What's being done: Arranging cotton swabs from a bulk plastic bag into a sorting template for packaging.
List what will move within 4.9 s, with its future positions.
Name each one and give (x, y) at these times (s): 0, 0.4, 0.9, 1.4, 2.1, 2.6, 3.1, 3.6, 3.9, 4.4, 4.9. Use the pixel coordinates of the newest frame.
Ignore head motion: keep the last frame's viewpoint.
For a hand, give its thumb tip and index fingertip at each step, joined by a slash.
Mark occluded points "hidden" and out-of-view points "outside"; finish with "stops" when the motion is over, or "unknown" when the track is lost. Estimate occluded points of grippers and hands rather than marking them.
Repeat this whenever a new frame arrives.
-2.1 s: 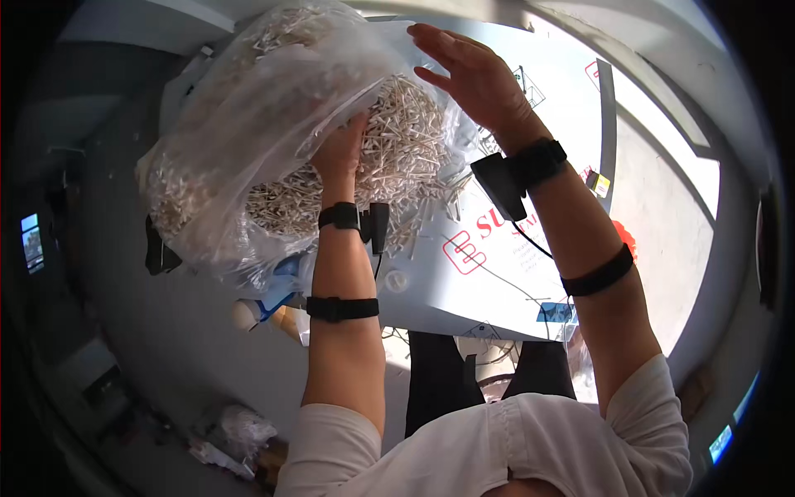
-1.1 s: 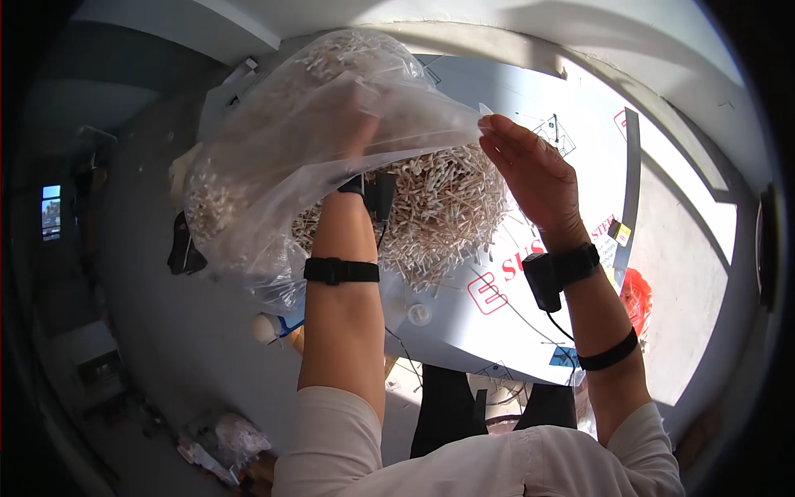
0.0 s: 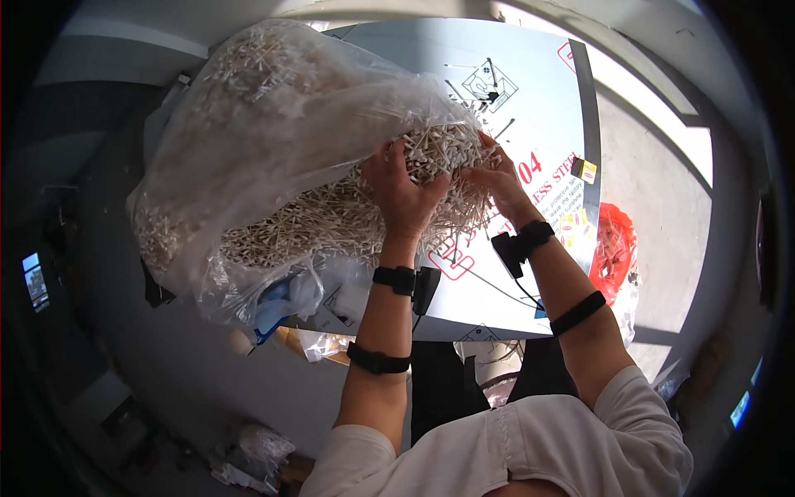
large clear plastic bag of cotton swabs: (267, 155) (254, 166) (248, 170) (246, 161) (267, 163) (288, 158) (254, 196) stops
large tangled clump of cotton swabs: (445, 162) (397, 135) (413, 170) (396, 196) (395, 187) (435, 189) (420, 189) stops
left hand: (440, 176)/(401, 140) (360, 139)/(341, 121) (358, 171)/(344, 148) (304, 178)/(292, 163) (303, 180)/(294, 170) (450, 194)/(437, 157) (439, 255)/(435, 247) (438, 256)/(434, 251) (449, 273)/(447, 272) (377, 375)/(375, 372) (413, 388)/(411, 379)
right hand: (465, 171)/(472, 134) (419, 151)/(429, 106) (429, 187)/(434, 165) (465, 222)/(468, 176) (453, 158)/(465, 129) (463, 123)/(465, 105) (530, 241)/(527, 240) (544, 235)/(541, 230) (560, 250)/(560, 247) (642, 319)/(639, 316) (560, 385)/(561, 380)

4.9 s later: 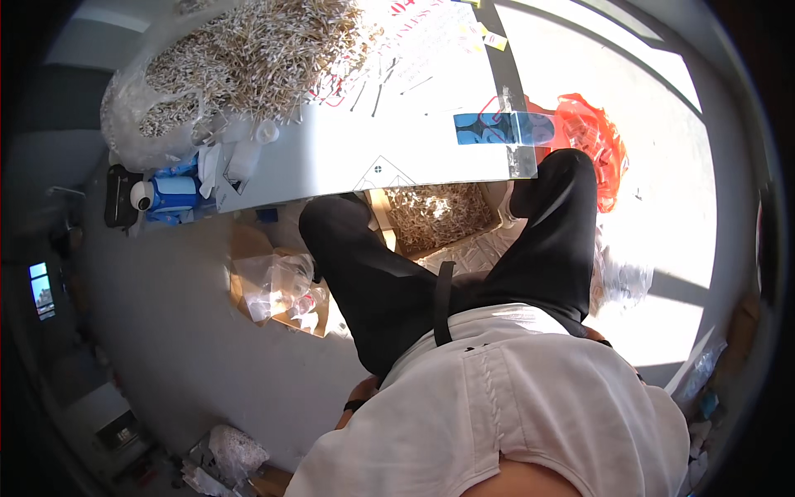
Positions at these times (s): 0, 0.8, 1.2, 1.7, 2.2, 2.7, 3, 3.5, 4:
small bunch of wooden cotton swabs: hidden hidden hidden hidden (400, 80) (407, 78) (426, 100) (434, 115) (422, 124)
left hand: (347, 335)/(345, 324) (340, 314)/(340, 310) (345, 327)/(345, 323) (286, 244)/(288, 241) (380, 114)/(370, 110) (398, 78)/(392, 72) (420, 109)/(415, 101) (428, 118)/(425, 110) (384, 92)/(380, 86)
right hand: (565, 346)/(565, 340) (558, 313)/(554, 309) (559, 308)/(554, 303) (594, 200)/(591, 201) (449, 127)/(451, 115) (441, 140)/(441, 127) (448, 128)/(451, 122) (443, 140)/(445, 129) (435, 139)/(436, 132)

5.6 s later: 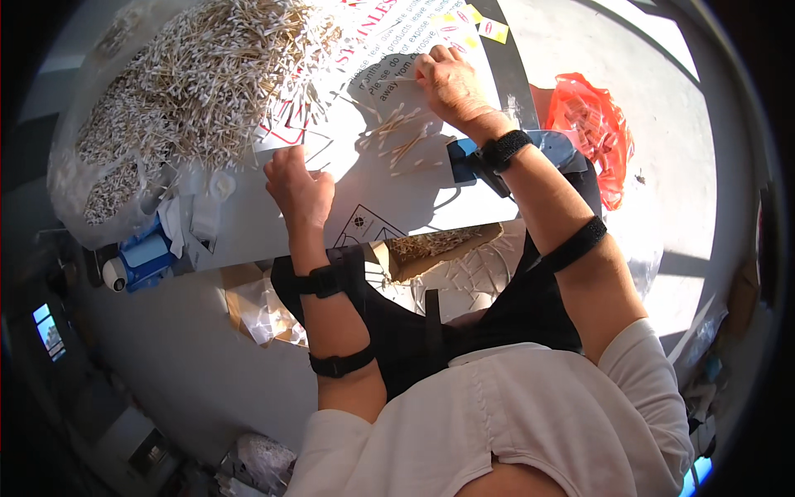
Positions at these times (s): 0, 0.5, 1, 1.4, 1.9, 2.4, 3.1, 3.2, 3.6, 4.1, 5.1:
small bunch of wooden cotton swabs: (397, 134) (397, 134) (388, 138) (390, 141) (394, 143) (386, 147) (401, 135) (412, 129) (407, 144) (414, 146) (398, 138)
left hand: (324, 168)/(317, 142) (350, 102)/(344, 98) (344, 100)/(342, 81) (346, 106)/(329, 104) (356, 107)/(362, 100) (351, 84)/(354, 81) (414, 140)/(386, 94) (405, 133)/(382, 92) (364, 140)/(362, 128) (367, 96)/(363, 91) (390, 165)/(387, 161)
right hand: (419, 77)/(420, 74) (410, 103)/(409, 100) (402, 96)/(384, 75) (407, 116)/(406, 111) (407, 122)/(410, 117) (401, 126)/(404, 121) (447, 121)/(449, 107) (448, 128)/(451, 112) (444, 159)/(444, 147) (444, 155)/(443, 149) (447, 160)/(456, 150)

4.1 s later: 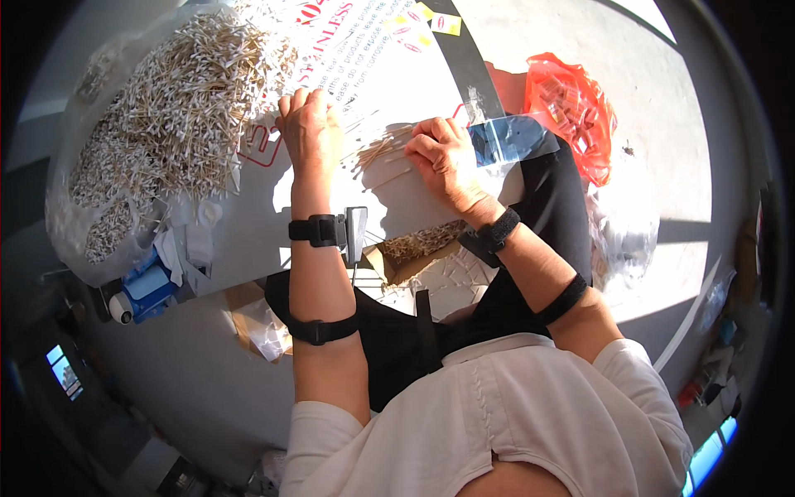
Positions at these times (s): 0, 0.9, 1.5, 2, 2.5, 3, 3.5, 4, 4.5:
small bunch of wooden cotton swabs: (381, 152) (365, 146) (375, 152) (367, 149) (357, 145) (375, 165) (390, 169) (398, 166) (402, 165)
left hand: (330, 110)/(326, 105) (362, 173)/(358, 171) (332, 133)/(330, 125) (332, 128)/(332, 120) (314, 147)/(300, 126) (377, 184)/(358, 159) (375, 184)/(371, 172) (372, 185)/(363, 175) (385, 178)/(379, 171)
right hand: (413, 156)/(411, 151) (415, 161)/(422, 150) (412, 187)/(408, 172) (398, 178)/(392, 171) (388, 111)/(384, 87) (423, 153)/(425, 126) (426, 170)/(430, 161) (452, 154)/(454, 146) (442, 147)/(446, 141)

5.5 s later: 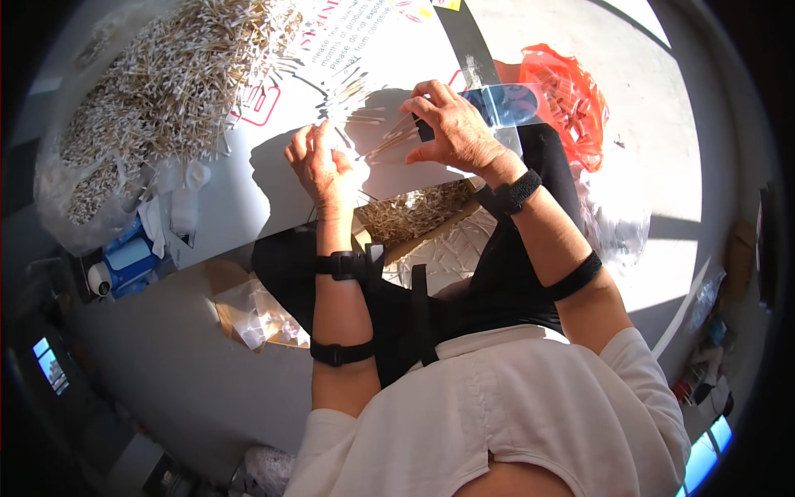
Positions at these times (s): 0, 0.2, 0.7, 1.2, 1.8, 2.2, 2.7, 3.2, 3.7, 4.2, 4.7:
small bunch of wooden cotton swabs: (390, 139) (394, 141) (390, 140) (395, 131) (394, 124) (392, 122) (386, 121) (390, 131) (390, 133) (382, 129) (393, 124)
left hand: (339, 150)/(338, 118) (333, 141)/(339, 118) (366, 120)/(362, 112) (374, 107)/(367, 102) (404, 160)/(394, 115) (398, 160)/(369, 112) (386, 145)/(359, 113) (354, 117)/(359, 104) (376, 161)/(378, 143) (385, 152)/(384, 143) (408, 139)/(379, 92)
right hand: (411, 153)/(407, 109) (413, 156)/(408, 126) (415, 152)/(413, 127) (408, 143)/(411, 134) (437, 109)/(436, 95) (423, 129)/(424, 124) (417, 95)/(408, 87) (408, 104)/(402, 98) (415, 131)/(415, 114) (397, 118)/(400, 111) (426, 108)/(419, 89)

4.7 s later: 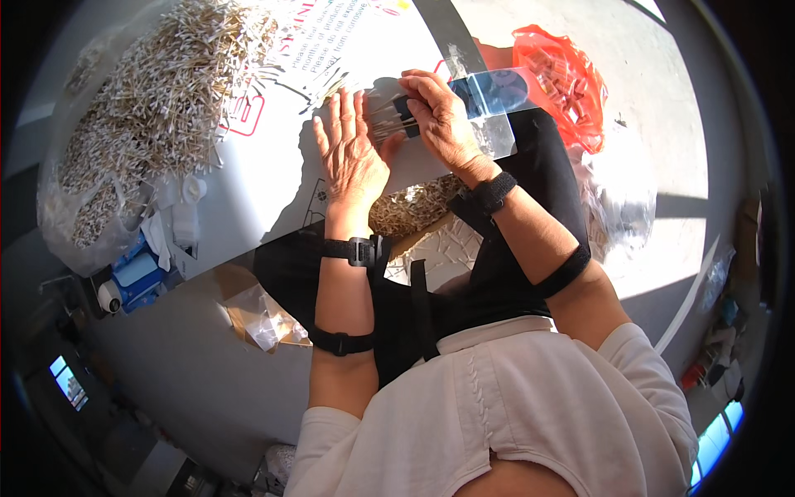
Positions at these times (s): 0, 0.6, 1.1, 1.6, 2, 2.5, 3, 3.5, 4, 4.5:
left hand: (396, 135)/(361, 91) (396, 138)/(367, 101) (395, 138)/(367, 102) (370, 128)/(344, 99) (356, 116)/(332, 93) (368, 128)/(356, 98) (391, 132)/(363, 96) (374, 132)/(350, 96) (357, 117)/(350, 96) (364, 127)/(344, 103)
right hand: (411, 103)/(401, 84) (376, 99)/(376, 94) (382, 104)/(382, 95) (416, 96)/(404, 84) (403, 97)/(395, 80) (407, 117)/(404, 108) (399, 102)/(400, 99) (398, 105)/(399, 99) (410, 92)/(412, 89) (404, 92)/(395, 83)

